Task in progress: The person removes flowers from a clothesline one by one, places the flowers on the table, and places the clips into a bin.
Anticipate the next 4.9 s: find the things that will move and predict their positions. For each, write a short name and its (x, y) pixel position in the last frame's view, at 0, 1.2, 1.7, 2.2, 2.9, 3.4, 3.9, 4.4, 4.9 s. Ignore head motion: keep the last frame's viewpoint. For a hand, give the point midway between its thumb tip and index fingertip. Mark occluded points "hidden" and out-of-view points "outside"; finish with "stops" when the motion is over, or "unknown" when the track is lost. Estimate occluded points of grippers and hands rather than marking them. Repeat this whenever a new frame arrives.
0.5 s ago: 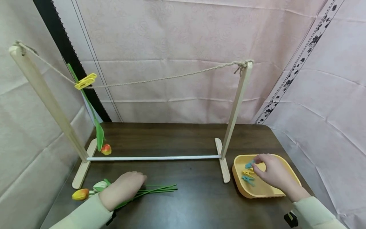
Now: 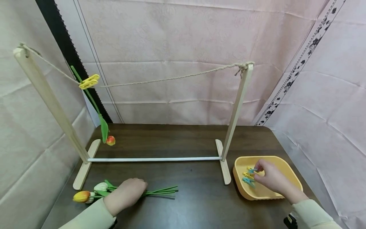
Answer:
red-orange tulip: (100, 116) (100, 116) (100, 116) (100, 116) (102, 117) (93, 115) (92, 116) (101, 124) (124, 145)
yellow clothespin: (89, 81) (89, 81) (89, 81) (89, 81) (89, 81) (81, 87) (81, 89) (102, 79) (175, 125)
blue clothespin: (252, 171) (249, 178) stops
yellow clothespin: (248, 175) (252, 171) (254, 172) (257, 173) stops
left hand: (141, 193) (145, 193) (143, 157) (99, 121) (98, 111) (91, 112) (91, 112) (100, 125) (126, 144)
right hand: (254, 173) (246, 171) (203, 143) (155, 120) (97, 80) (79, 86) (83, 84) (107, 77) (177, 124)

